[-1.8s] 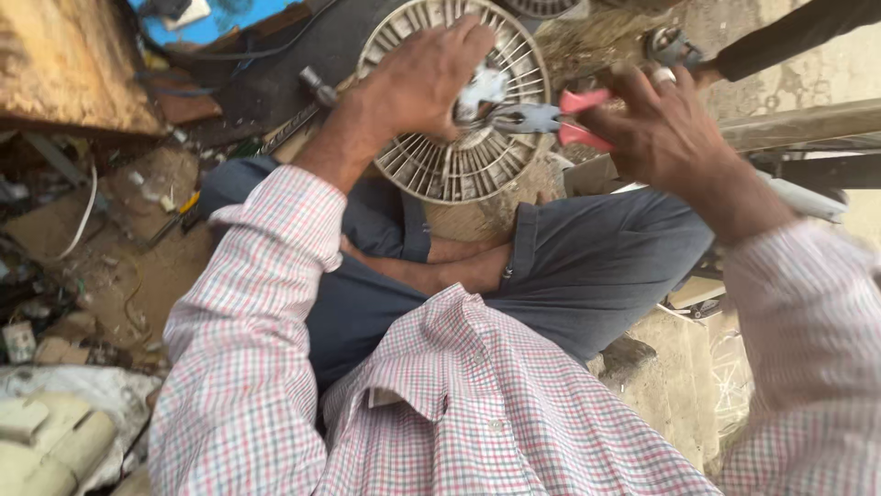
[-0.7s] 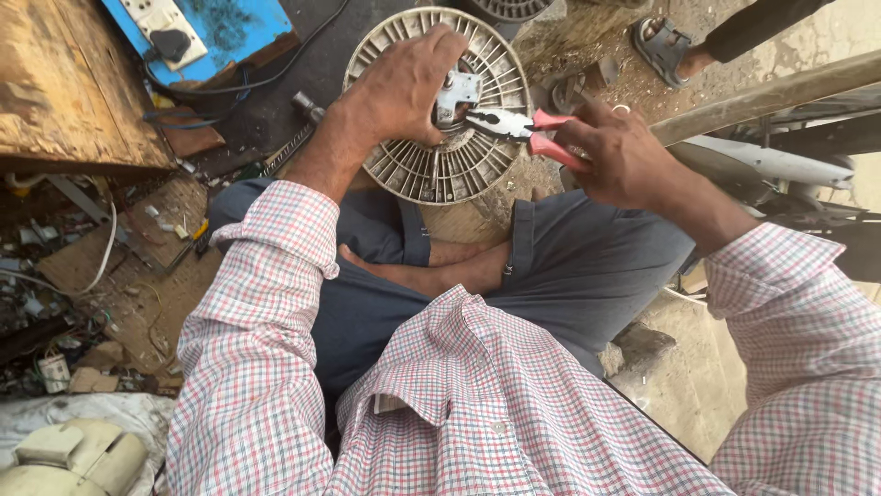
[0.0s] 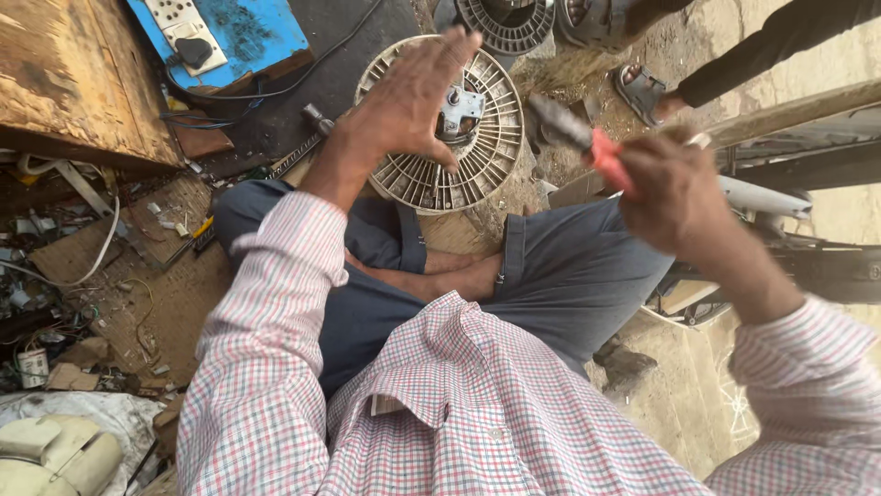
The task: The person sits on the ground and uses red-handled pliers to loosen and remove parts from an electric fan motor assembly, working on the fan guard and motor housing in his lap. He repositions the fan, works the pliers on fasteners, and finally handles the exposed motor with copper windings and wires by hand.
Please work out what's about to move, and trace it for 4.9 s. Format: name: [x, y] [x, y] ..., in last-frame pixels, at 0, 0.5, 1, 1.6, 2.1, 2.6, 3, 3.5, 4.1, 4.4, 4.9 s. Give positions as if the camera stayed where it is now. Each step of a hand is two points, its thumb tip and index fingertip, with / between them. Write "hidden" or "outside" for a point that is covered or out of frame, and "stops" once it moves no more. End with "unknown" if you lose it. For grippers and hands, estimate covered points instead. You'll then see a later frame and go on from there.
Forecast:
red-handled pliers: [592, 146] [518, 234] [531, 216] [564, 112] [556, 106] [577, 114] [558, 108] [555, 109] [526, 105] [537, 134] [526, 119]
left hand: [454, 164]/[461, 36] [488, 248]/[488, 197] [515, 246]/[512, 187] [512, 57]/[498, 67] [504, 66]/[490, 73] [498, 68]/[488, 80] [495, 71]/[484, 78] [496, 71]/[483, 77] [508, 86]/[485, 94] [514, 95]/[490, 98] [510, 96]/[490, 98]
right hand: [629, 175]/[603, 162] [545, 276]/[526, 264] [559, 188]/[524, 184] [618, 86]/[601, 73] [608, 78]/[599, 68] [642, 65]/[616, 66] [625, 90]/[588, 79] [618, 95]/[587, 82] [590, 103]/[545, 51] [607, 138]/[515, 126] [600, 103]/[549, 96]

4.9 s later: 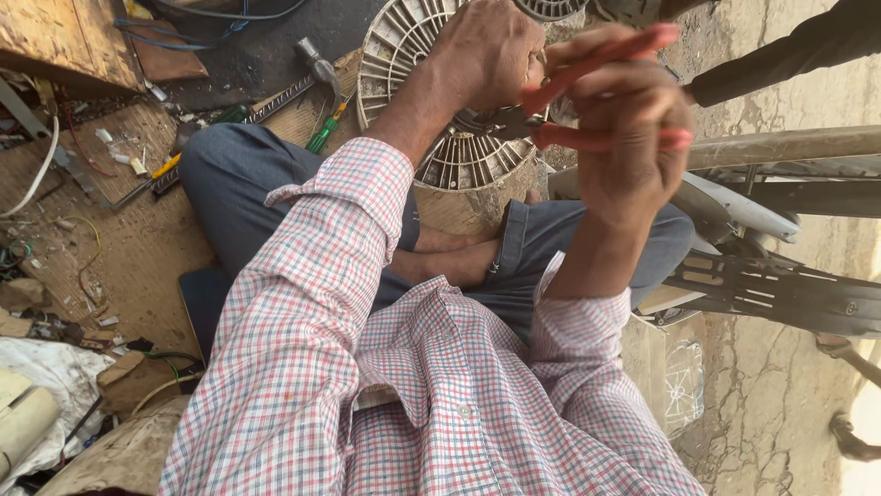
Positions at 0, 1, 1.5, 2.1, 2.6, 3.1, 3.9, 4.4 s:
red-handled pliers: [571, 110] [595, 119] [564, 120] [554, 92] [590, 125] [581, 115] [547, 87] [603, 137]
left hand: [536, 69]/[513, 67] [531, 55]/[523, 56] [529, 65]/[516, 64] [536, 72]/[520, 65] [525, 60]/[514, 61] [530, 59]/[521, 61] [536, 70]/[520, 67] [523, 56]/[513, 61]
right hand: [665, 110]/[603, 87] [691, 122]/[664, 87] [695, 159]/[596, 133] [687, 94]/[584, 80] [720, 121]/[682, 61] [710, 109]/[674, 48] [676, 73]/[613, 62] [676, 132]/[715, 76]

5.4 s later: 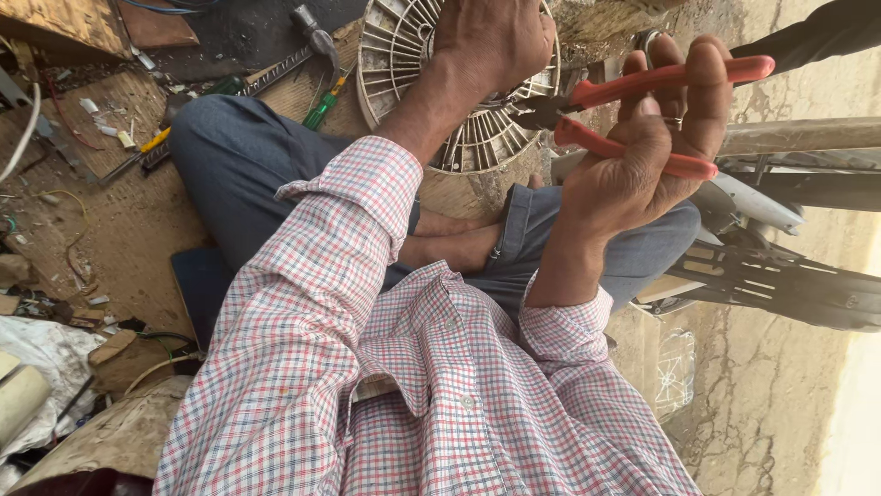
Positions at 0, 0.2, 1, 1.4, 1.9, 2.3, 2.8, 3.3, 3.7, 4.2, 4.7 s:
red-handled pliers: [613, 113] [625, 101] [609, 92] [675, 104] [619, 89] [615, 90] [615, 109] [669, 111] [628, 99] [609, 98] [609, 99]
right hand: [645, 112]/[704, 58] [656, 107]/[730, 45] [647, 66]/[673, 70] [747, 91]/[811, 40] [644, 97]/[735, 25] [639, 97]/[724, 30] [715, 100]/[630, 130] [791, 65]/[808, 5] [685, 106]/[755, 35] [665, 90]/[737, 38] [658, 94]/[738, 38]

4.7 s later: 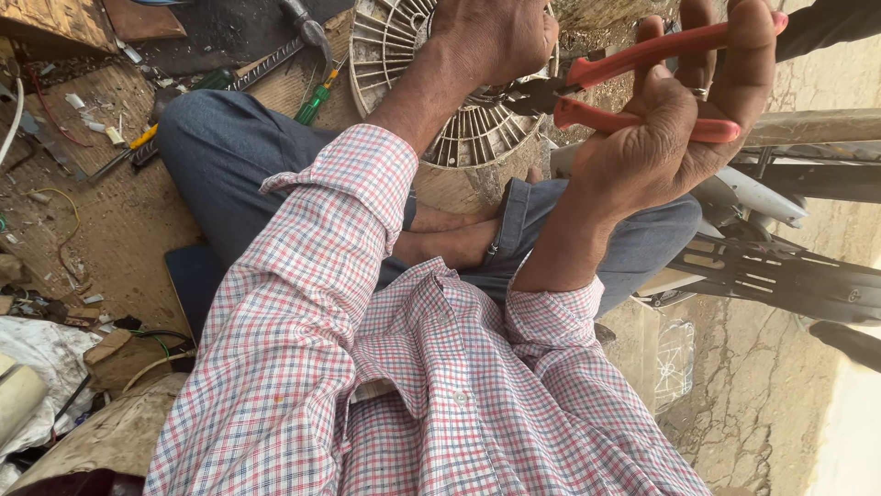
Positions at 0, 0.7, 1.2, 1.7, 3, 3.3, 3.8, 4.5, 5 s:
red-handled pliers: [608, 91] [596, 104] [611, 81] [609, 86] [606, 81] [615, 75] [627, 97] [611, 73] [608, 99]
left hand: [538, 12]/[520, 24] [539, 13]/[528, 2] [508, 130]/[557, 17] [537, 139]/[547, 83] [588, 139]/[587, 27] [577, 112]/[618, 27] [550, 142]/[578, 25] [564, 115]/[570, 13] outside
right hand: [658, 86]/[742, 27] [616, 103]/[612, 133] [630, 99]/[618, 124] [643, 82]/[594, 61] [567, 112]/[573, 30] [612, 147]/[547, 61] [601, 142]/[572, 74] [645, 29]/outside [616, 117]/[615, 71]

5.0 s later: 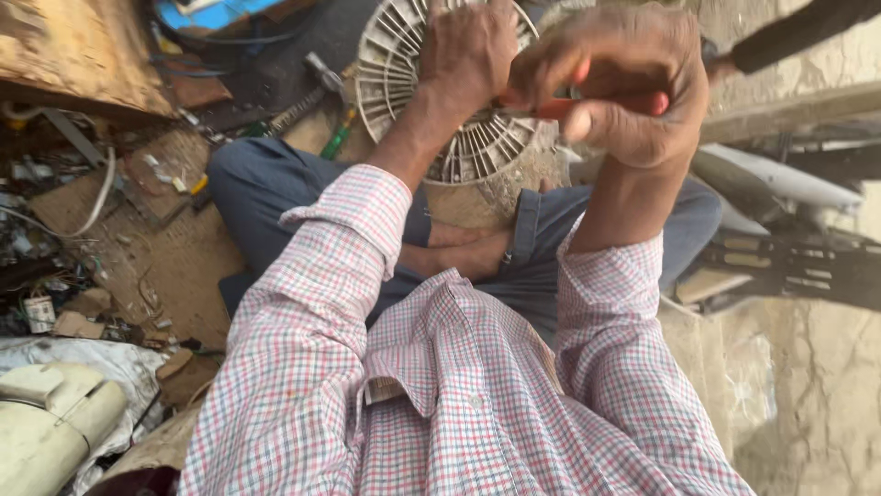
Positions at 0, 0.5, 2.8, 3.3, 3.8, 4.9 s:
red-handled pliers: [564, 101] hidden [465, 201] [458, 208] stops
claw hammer with black handle: [289, 116] [289, 116] [284, 113] [307, 116] [366, 123] [230, 155]
left hand: [517, 19]/[505, 15] [533, 14]/outside [302, 102]/[296, 91] unknown

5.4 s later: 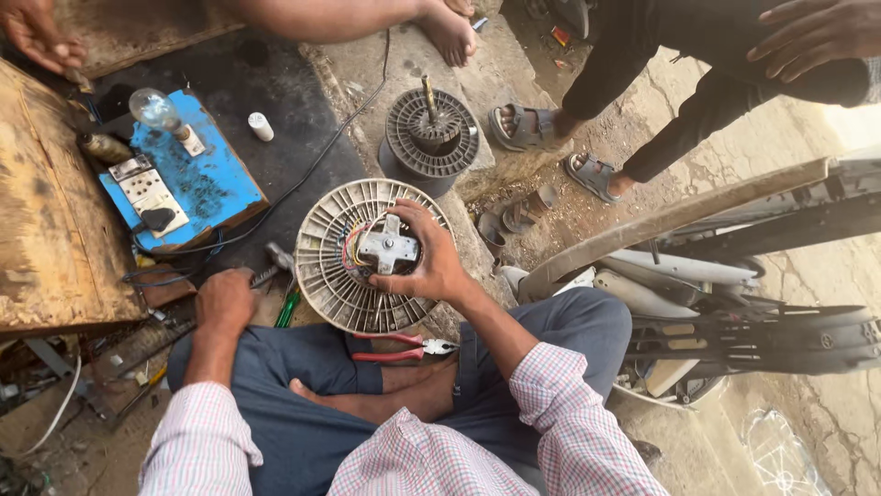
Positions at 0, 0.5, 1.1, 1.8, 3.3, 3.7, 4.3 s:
metal motor housing cover: [388, 247] [388, 246] [388, 246] [383, 247] [378, 242] [361, 254] [297, 308]
bundle of coloured motor wires: [352, 245] [349, 238] [342, 254] [336, 259] [339, 250] [313, 267] [339, 284]
left hand: [263, 275]/[257, 262] [377, 255]/[355, 222] [333, 243]/[331, 239] [334, 255]/[326, 249] [363, 252]/[360, 236] [372, 300]/[326, 242] [339, 322]/[280, 273]
right hand: [379, 286]/[393, 210] [376, 287]/[390, 212] [375, 286]/[391, 211] [372, 287]/[387, 212] [386, 278]/[390, 216] [385, 283]/[375, 225] [359, 362]/[390, 307]

